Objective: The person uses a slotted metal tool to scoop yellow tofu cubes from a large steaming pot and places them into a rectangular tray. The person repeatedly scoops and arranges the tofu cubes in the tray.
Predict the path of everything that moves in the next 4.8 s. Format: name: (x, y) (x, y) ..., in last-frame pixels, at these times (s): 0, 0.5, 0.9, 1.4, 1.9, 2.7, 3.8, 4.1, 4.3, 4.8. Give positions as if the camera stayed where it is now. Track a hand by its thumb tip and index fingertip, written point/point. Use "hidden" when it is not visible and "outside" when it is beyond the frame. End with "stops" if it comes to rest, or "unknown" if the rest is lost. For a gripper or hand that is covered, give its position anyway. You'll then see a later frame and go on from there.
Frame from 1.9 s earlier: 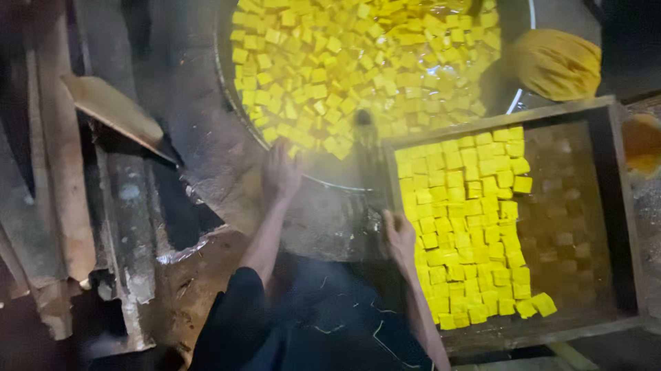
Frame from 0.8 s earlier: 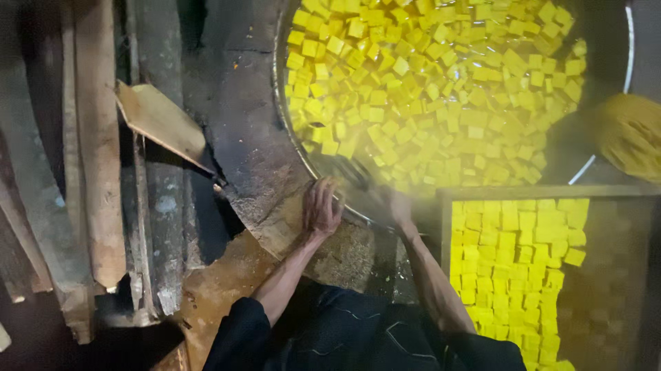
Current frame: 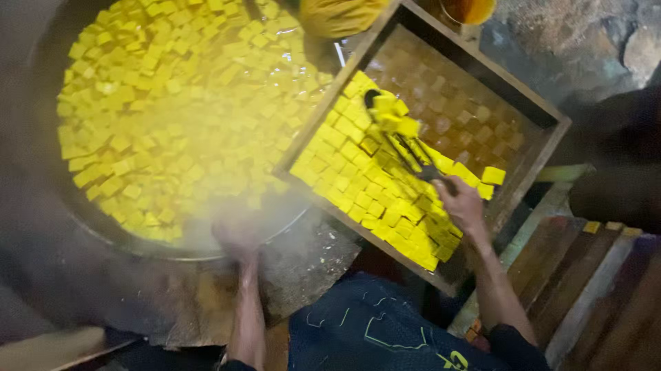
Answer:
slotted metal spatula: (405, 144) (471, 147) (491, 165) (483, 141) (471, 149) (466, 153) (247, 213) (246, 209) (232, 206) (208, 191)
scoop of yellow tofu cubes: (395, 116) (411, 122) (421, 132) (412, 127) (416, 122) (433, 128) (404, 129) stops
left hand: (241, 219)/(225, 212) (390, 128)/(389, 112) (408, 126)/(417, 116) (410, 122)/(425, 103) (357, 131)/(357, 114) (421, 120)/(434, 105) (233, 251)/(217, 247) (231, 253)/(210, 251) (227, 252)/(208, 249) (221, 253)/(204, 249)
right hand: (436, 186)/(440, 181) (491, 188)/(504, 188) (505, 208)/(522, 206) (504, 187)/(518, 186) (498, 184)/(513, 180) (491, 203)/(504, 201) (290, 227)/(300, 223) (277, 222)/(292, 218) (255, 217)/(269, 219) (229, 204)/(241, 205)

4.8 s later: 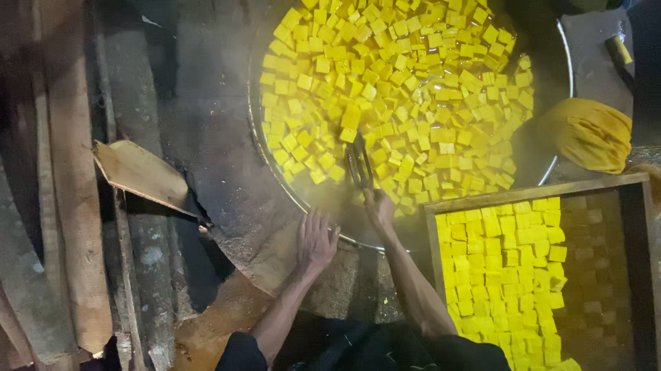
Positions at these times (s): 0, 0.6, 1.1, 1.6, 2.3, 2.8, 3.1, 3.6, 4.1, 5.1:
slotted metal spatula: (358, 162) (362, 197) (344, 170) (460, 212) outside outside outside outside (381, 201) (501, 246)
scoop of yellow tofu cubes: hidden (347, 180) (326, 144) (437, 165) (570, 337) (549, 322) (550, 313) stops
left hand: (337, 227)/(325, 209) (338, 224)/(326, 207) (338, 225)/(326, 208) (333, 205)/(323, 190) (533, 305)/(540, 287) outside/(587, 362) (575, 354)/(584, 349) (508, 275)/(521, 259) (339, 221)/(332, 203) (359, 213)/(347, 197)
right hand: (365, 188)/(368, 195) (380, 234)/(391, 232) (359, 204)/(368, 203) (480, 267)/(479, 261) outside outside outside outside (402, 248)/(399, 252) (497, 318)/(495, 309)

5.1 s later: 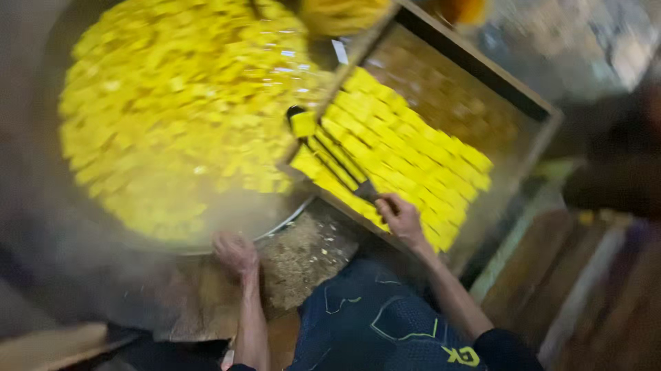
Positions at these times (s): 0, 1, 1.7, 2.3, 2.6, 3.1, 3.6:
slotted metal spatula: (333, 157) (550, 206) (521, 188) (573, 158) outside outside (583, 45)
yellow tofu cube: (304, 125) (496, 163) (487, 176) stops
left hand: (241, 232)/(222, 230) (503, 176)/(512, 162) (422, 211)/(415, 202) (455, 211)/(447, 203) (604, 169)/(601, 163) (585, 133)/(578, 129) (569, 96)/(560, 96)
right hand: (379, 205)/(377, 200) (561, 258)/(558, 259) (539, 235)/(534, 235) (597, 210)/(589, 207) outside outside (612, 62)/(609, 72)

